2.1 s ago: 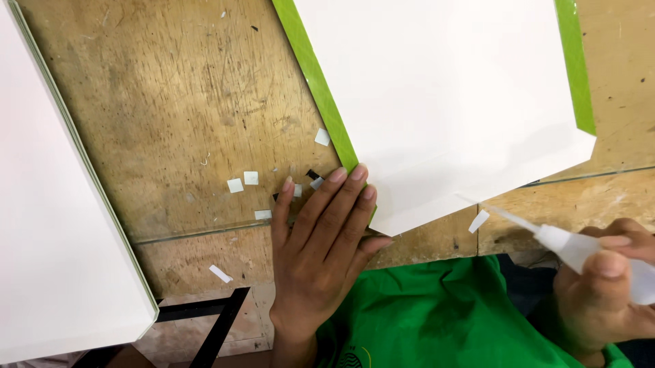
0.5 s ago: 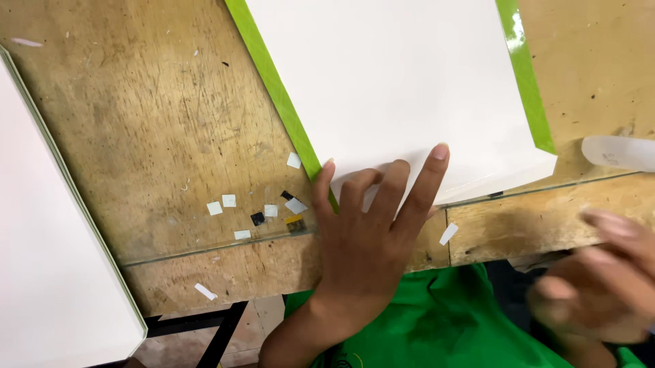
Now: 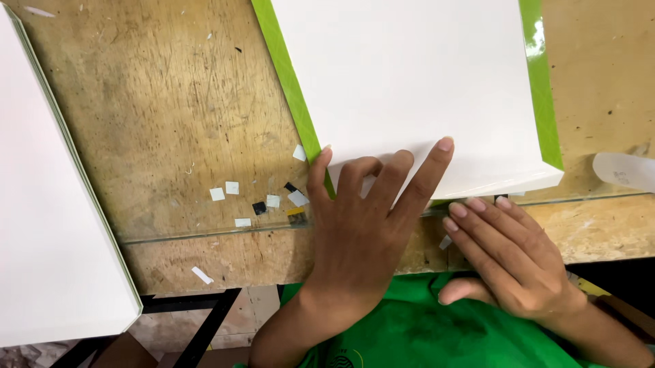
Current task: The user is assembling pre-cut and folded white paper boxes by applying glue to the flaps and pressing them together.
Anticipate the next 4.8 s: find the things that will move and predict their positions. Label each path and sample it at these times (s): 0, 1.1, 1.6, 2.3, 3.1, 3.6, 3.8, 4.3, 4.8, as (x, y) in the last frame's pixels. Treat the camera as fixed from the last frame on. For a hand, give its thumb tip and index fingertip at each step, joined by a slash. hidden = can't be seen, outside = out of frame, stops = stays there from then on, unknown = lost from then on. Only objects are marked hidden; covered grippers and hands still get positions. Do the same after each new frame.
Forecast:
green and white printed paper sheet: (404, 66) (401, 65) (406, 62) (401, 44) (396, 35) (395, 47) (398, 63) (406, 77) (404, 85)
left hand: (408, 171)/(445, 143) (434, 255)/(438, 210) (440, 256)/(443, 207) (431, 248)/(446, 210) (454, 271)/(445, 210) (400, 288)/(394, 251) (354, 246)/(329, 200) (355, 252)/(327, 199) (349, 254)/(322, 199)
right hand: (435, 300)/(451, 225) (457, 252)/(457, 215) (473, 243)/(500, 203) (506, 225)/(580, 176) (557, 220)/(646, 197) (505, 218)/(547, 194) (498, 219)/(531, 198) (414, 248)/(427, 232) (343, 295)/(369, 250)

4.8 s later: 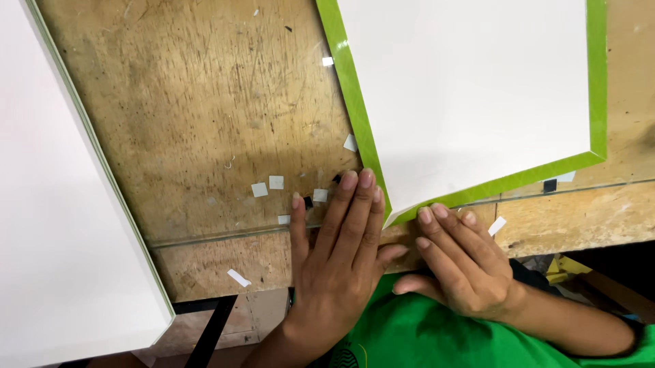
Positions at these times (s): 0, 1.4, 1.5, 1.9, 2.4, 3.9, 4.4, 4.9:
green and white printed paper sheet: (471, 66) (492, 82) (497, 84) (513, 87) (608, 36) hidden hidden hidden
left hand: (411, 247)/(380, 190) (391, 210)/(389, 167) (386, 209)/(388, 166) (384, 208)/(392, 169) (426, 229)/(413, 169) unknown
right hand: (395, 289)/(423, 241) (381, 293)/(394, 243) (380, 291)/(389, 242) (377, 285)/(375, 234) (563, 227)/(592, 205) (630, 216)/(652, 135) (479, 187)/(509, 119) (517, 225)/(582, 153)

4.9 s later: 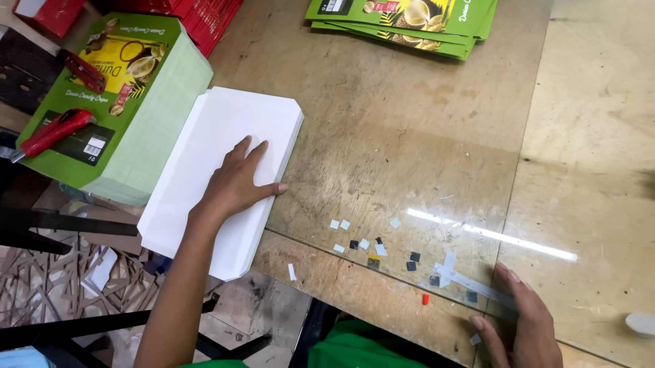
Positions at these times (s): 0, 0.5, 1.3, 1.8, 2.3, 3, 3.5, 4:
green and white printed paper sheet: (220, 179) (221, 180) (221, 128) (458, 212) (466, 220) (467, 214) stops
white glue bottle with thin nozzle: (642, 324) (642, 324) (642, 324) (642, 324) outside (463, 363) (441, 345) (453, 349)
left hand: (285, 187)/(264, 143) (275, 186)/(273, 152) (241, 158)/(241, 163) (460, 292)/(454, 293) (474, 285)/(464, 288) (367, 223)/(355, 212) stops
right hand: (475, 320)/(512, 273) (471, 322)/(511, 277) outside (630, 356)/outside outside (451, 359)/(465, 347) (433, 339)/(445, 333) (446, 341)/(463, 339)

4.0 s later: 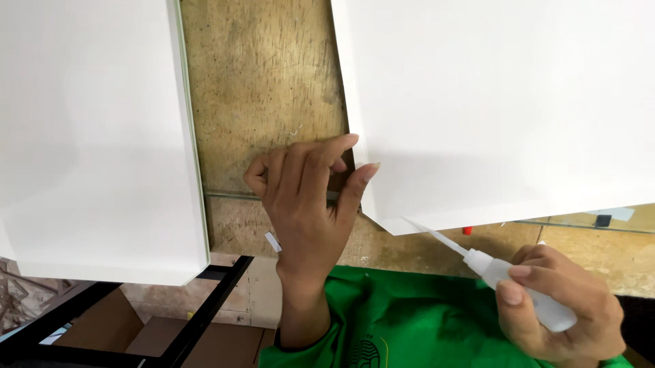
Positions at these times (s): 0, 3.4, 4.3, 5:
green and white printed paper sheet: (517, 87) (562, 77) (567, 73) (576, 83)
white glue bottle with thin nozzle: (518, 290) outside (539, 280) outside
left hand: (372, 164)/(354, 142) (377, 162)/(360, 139) (381, 158)/(369, 135) (540, 230)/(576, 183)
right hand: (509, 285)/(532, 277) outside (520, 271)/(552, 267) outside

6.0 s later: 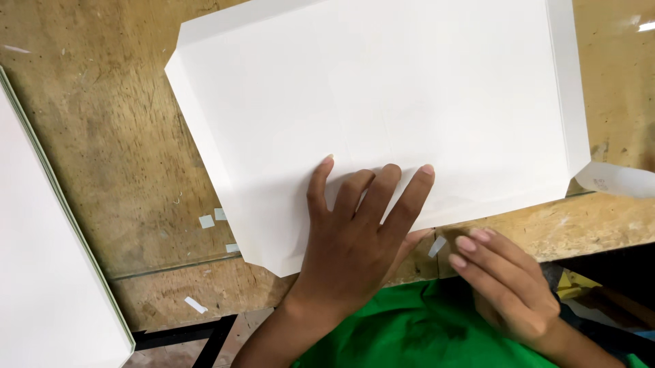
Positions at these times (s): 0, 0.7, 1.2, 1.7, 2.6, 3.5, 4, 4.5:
green and white printed paper sheet: (379, 118) (383, 103) (383, 99) (380, 96) (377, 100) (374, 100) (378, 93) (354, 88)
left hand: (427, 220)/(425, 171) (406, 191)/(420, 174) (393, 182)/(416, 169) (388, 180)/(404, 161) (383, 177)/(400, 167) (378, 204)/(398, 179) (293, 256)/(223, 204) (283, 264)/(239, 214)
right hand: (462, 272)/(461, 259) (461, 256)/(431, 223) (443, 260)/(423, 232) (418, 248)/(397, 236) (462, 232)/(474, 205) (384, 271)/(385, 235) (367, 268)/(375, 233) (394, 252)/(412, 208)

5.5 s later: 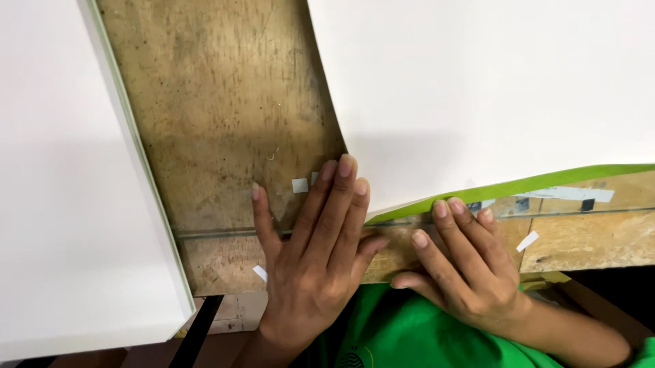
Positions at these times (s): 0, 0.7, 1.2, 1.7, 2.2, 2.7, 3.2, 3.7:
green and white printed paper sheet: (512, 66) (502, 99) (531, 134) (541, 125) (538, 102) (544, 67) (533, 65) (529, 56)
left hand: (395, 235)/(364, 183) (380, 236)/(360, 184) (370, 249)/(361, 190) (404, 246)/(355, 188) (498, 270)/(494, 207) (510, 243)/(486, 170) (501, 235)/(482, 167) (502, 234)/(477, 168)
right hand: (391, 284)/(418, 234) (392, 278)/(347, 277) (367, 287)/(343, 272) (504, 303)/(494, 272) (493, 268)/(503, 240) (532, 240)/(605, 201) (547, 239)/(580, 203) (552, 230)/(621, 200)

